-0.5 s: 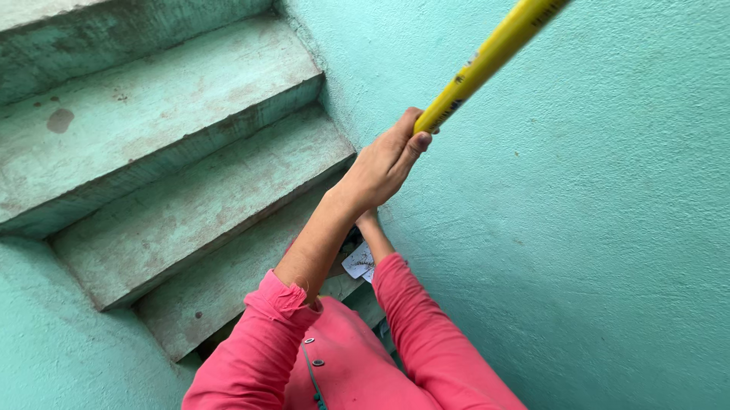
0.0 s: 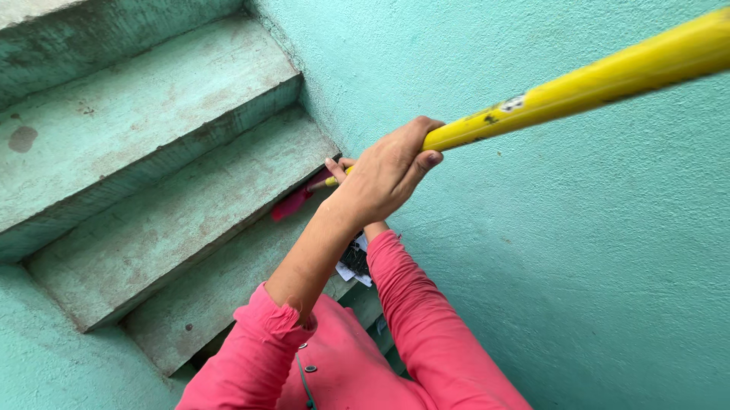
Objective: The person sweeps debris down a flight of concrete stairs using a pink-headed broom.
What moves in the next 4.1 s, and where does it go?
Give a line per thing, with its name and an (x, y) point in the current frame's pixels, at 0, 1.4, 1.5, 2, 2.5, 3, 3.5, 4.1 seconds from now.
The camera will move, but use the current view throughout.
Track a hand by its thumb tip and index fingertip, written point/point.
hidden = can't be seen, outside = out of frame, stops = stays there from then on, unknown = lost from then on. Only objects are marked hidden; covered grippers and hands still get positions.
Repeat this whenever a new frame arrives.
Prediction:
pink-headed broom with yellow handle: (433, 140) (431, 121) (429, 117) (455, 113) (477, 82) (456, 82) (449, 108) (446, 106)
left hand: (438, 150)/(438, 130) (450, 128)/(443, 111) (445, 118)/(437, 105) (470, 120)/(463, 104) (475, 105)/(473, 86) (461, 96)/(456, 94) (452, 119)/(444, 107) (455, 111)/(440, 81)
right hand: (335, 167)/(338, 159) (344, 171)/(346, 163) (344, 175)/(346, 167) (352, 162)/(354, 155) unknown

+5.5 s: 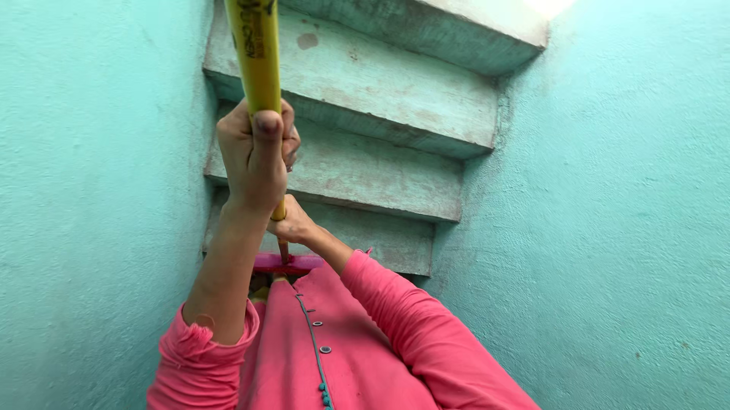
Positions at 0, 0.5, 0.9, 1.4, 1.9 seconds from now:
pink-headed broom with yellow handle: (266, 108) (224, 101) (281, 121) (324, 101) (345, 126)
left hand: (266, 114)/(284, 126) (188, 107)/(227, 116) (247, 123)/(270, 121) (348, 112)/(346, 106) (381, 150)/(372, 143)
right hand: (260, 220)/(256, 205) (221, 200)/(225, 171) (249, 183)/(249, 161) (288, 194)/(289, 183) (305, 201)/(310, 199)

